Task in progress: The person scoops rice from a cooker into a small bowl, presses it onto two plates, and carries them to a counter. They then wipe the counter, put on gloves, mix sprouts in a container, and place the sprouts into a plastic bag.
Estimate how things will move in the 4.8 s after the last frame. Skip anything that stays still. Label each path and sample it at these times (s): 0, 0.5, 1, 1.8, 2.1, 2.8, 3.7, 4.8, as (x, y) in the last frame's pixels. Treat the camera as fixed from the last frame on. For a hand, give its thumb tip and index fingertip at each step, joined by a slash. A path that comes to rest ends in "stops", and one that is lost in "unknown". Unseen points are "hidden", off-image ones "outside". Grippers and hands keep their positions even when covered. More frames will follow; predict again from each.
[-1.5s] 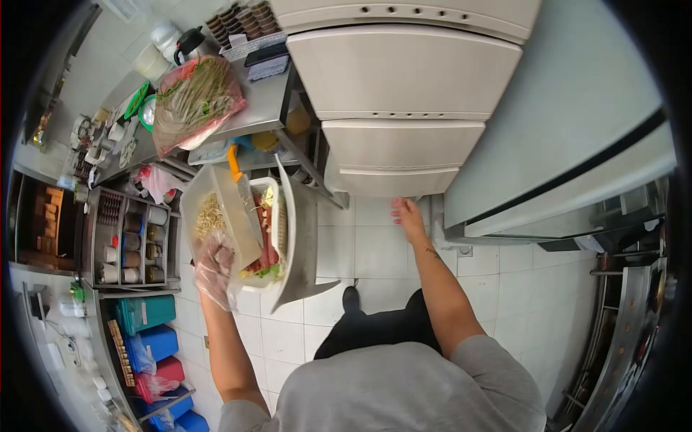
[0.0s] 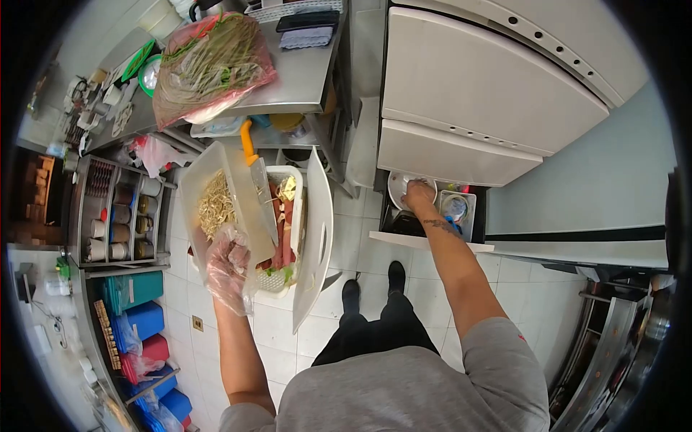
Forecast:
beige plastic drawer: (430, 240) (430, 240) (430, 240) (430, 240) (430, 240) (437, 196) (412, 194) (412, 194)
clear disposable plastic glove: hidden (425, 188) (424, 199) (439, 242) (411, 228) (442, 229) (200, 244) (175, 206)
left hand: (223, 232)/(230, 232) (232, 231)/(238, 229) (222, 234)/(231, 228) (218, 237)/(224, 234) (217, 229)/(224, 227) (225, 215)/(229, 211) (174, 228)/(183, 220) (181, 211)/(190, 205)
right hand: (404, 194)/(412, 188) (416, 195)/(422, 196) (430, 196)/(432, 198) (423, 206)/(422, 196) (414, 204)/(419, 190) (436, 206)/(430, 207) (201, 204)/(204, 208) (176, 221)/(168, 187)

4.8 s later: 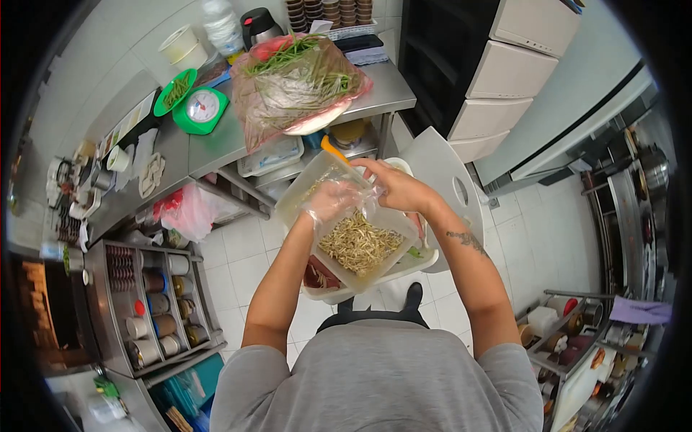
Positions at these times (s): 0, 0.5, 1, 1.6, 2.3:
clear disposable plastic glove: (357, 194) (397, 216) (415, 234) (414, 236) (409, 236)
left hand: (358, 200)/(359, 195) (376, 214)/(374, 208) (389, 238)/(388, 231) (390, 268)/(394, 264) (392, 282)/(397, 276)
right hand: (380, 198)/(361, 168) (414, 221)/(424, 207) (405, 247)/(401, 236) (415, 226)/(408, 216) (420, 221)/(406, 211)

